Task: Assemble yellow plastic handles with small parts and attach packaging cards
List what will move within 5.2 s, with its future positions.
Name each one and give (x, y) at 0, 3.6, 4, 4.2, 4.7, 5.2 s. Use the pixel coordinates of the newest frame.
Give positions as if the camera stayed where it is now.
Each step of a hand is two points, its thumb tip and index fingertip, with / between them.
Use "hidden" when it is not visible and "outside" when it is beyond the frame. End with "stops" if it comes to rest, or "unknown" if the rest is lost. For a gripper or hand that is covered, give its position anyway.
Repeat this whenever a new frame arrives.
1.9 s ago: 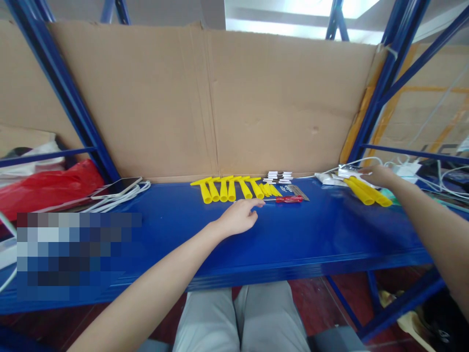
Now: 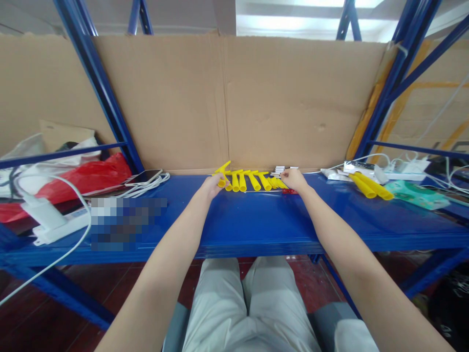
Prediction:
yellow plastic scraper handle: (222, 176) (251, 191) stops
metal scraper blade: hidden hidden hidden (305, 184) (288, 165) (262, 181)
left hand: (225, 179)/(227, 173) (251, 194)/(250, 192) (251, 195)/(250, 192) (252, 195)/(250, 192) (254, 194)/(251, 191) (252, 193)/(251, 188)

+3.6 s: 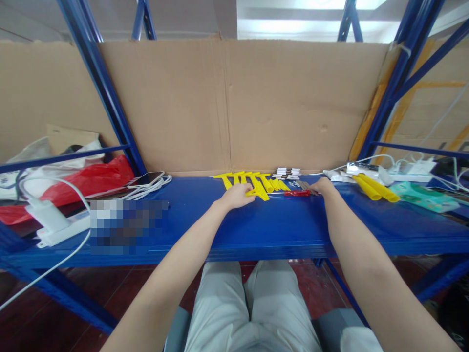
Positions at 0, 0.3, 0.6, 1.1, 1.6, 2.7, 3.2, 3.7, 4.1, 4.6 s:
metal scraper blade: hidden hidden (307, 185) (290, 167) (265, 183) (263, 189) (264, 189) (265, 189) (269, 193) (267, 191)
left hand: (253, 196)/(252, 194) (253, 197)/(252, 194) (254, 197)/(252, 194) (256, 197)/(253, 192) (254, 195)/(253, 190) (254, 194)/(254, 190) (253, 194)/(258, 183) (255, 193)/(264, 187) stops

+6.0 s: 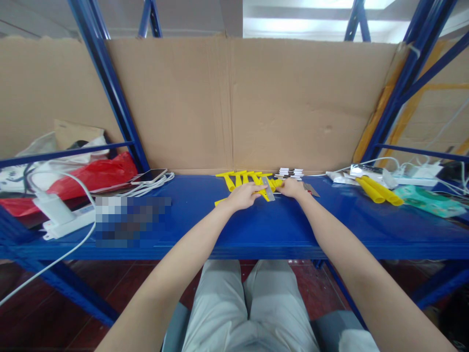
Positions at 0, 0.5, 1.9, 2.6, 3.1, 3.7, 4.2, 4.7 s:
small yellow clamp plate: hidden hidden (284, 178) (280, 179) (271, 180) (266, 188) (265, 191) (267, 191)
left hand: (259, 193)/(266, 188) (258, 194)/(266, 188) (259, 194)/(266, 188) (259, 195)/(266, 188) (258, 195)/(261, 179) (258, 196)/(260, 176) (258, 197)/(262, 178) (258, 194)/(266, 188)
right hand: (276, 187)/(281, 189) (275, 187)/(279, 186) (287, 169)/(286, 171) (280, 179)/(280, 175) (267, 180)/(279, 181) (261, 189)/(274, 190) (263, 192)/(274, 192) (266, 183)/(273, 186)

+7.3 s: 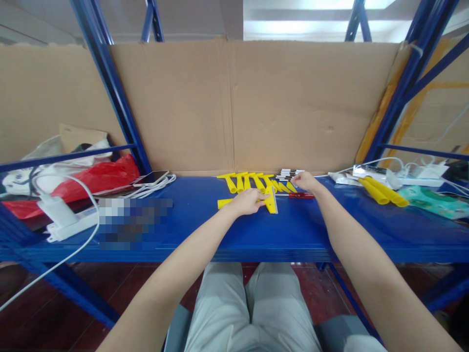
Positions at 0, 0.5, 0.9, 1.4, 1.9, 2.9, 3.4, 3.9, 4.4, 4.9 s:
yellow plastic scraper handle: (264, 201) (264, 202) (264, 202) (263, 202) (264, 201) (260, 196) (259, 194) stops
metal scraper blade: (275, 199) (276, 203) (275, 203) (275, 203) (276, 203) (272, 192) (270, 188) (268, 184) (266, 180) hidden
small yellow clamp plate: (271, 201) (271, 203) (271, 203) (271, 202) (271, 203) (267, 193) (267, 191) (265, 189) stops
left hand: (263, 203)/(269, 198) (263, 202)/(270, 198) (263, 203)/(270, 198) (262, 203)/(270, 198) (263, 203)/(270, 198) (260, 197)/(265, 193) (259, 194)/(265, 189) (259, 193)/(265, 187) (256, 190)/(264, 181) (256, 191)/(261, 177)
right hand: (291, 181)/(288, 183) (269, 189)/(268, 192) (270, 189)/(268, 193) (270, 189)/(268, 192) (270, 188)/(267, 192) (267, 188)/(268, 185) (261, 192)/(267, 190) (260, 189)/(266, 189) stops

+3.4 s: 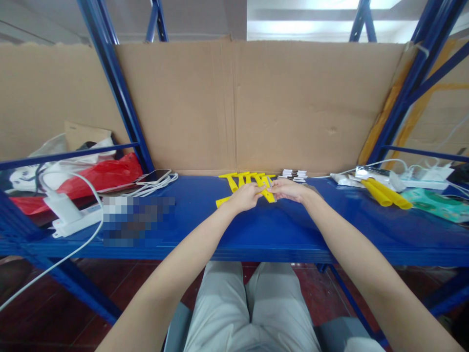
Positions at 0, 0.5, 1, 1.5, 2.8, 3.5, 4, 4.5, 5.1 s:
yellow plastic scraper handle: (260, 194) (260, 193) (259, 191) (260, 191) (236, 203) stops
metal scraper blade: (271, 189) (270, 185) (268, 180) hidden hidden hidden hidden (257, 180) (258, 178)
small yellow clamp plate: (268, 192) (266, 189) (266, 186) (266, 186) (255, 181) stops
left hand: (261, 194)/(266, 189) (260, 193)/(267, 187) (258, 191)/(265, 181) (258, 191)/(262, 177) (253, 195)/(251, 194) stops

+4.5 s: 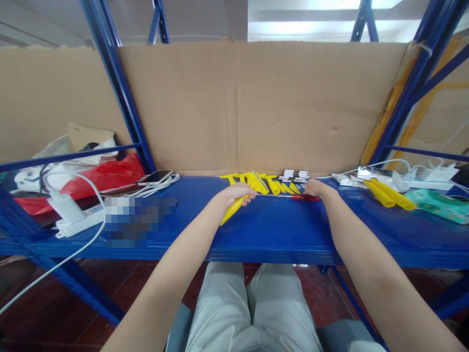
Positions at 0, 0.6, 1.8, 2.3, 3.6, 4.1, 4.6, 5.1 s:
metal scraper blade: (259, 181) (260, 179) (255, 170) (255, 171) hidden hidden hidden hidden
small yellow clamp plate: (256, 183) (258, 182) (254, 175) (254, 176) (248, 176) (247, 176) stops
red-handled screwdriver: (300, 198) (300, 198) (300, 198) (300, 198) (300, 198) (299, 199) (296, 197) (305, 184)
left hand: (256, 196)/(254, 192) (260, 194)/(253, 191) (258, 186)/(255, 184) (258, 186)/(256, 184) (252, 185)/(250, 182) (251, 185)/(250, 182) stops
right hand: (305, 193)/(303, 192) (306, 196)/(304, 194) (262, 177)/(266, 180) (262, 179)/(264, 180) (295, 192)/(296, 193) (298, 204)/(300, 198) (293, 201)/(294, 198) (297, 192)/(301, 190)

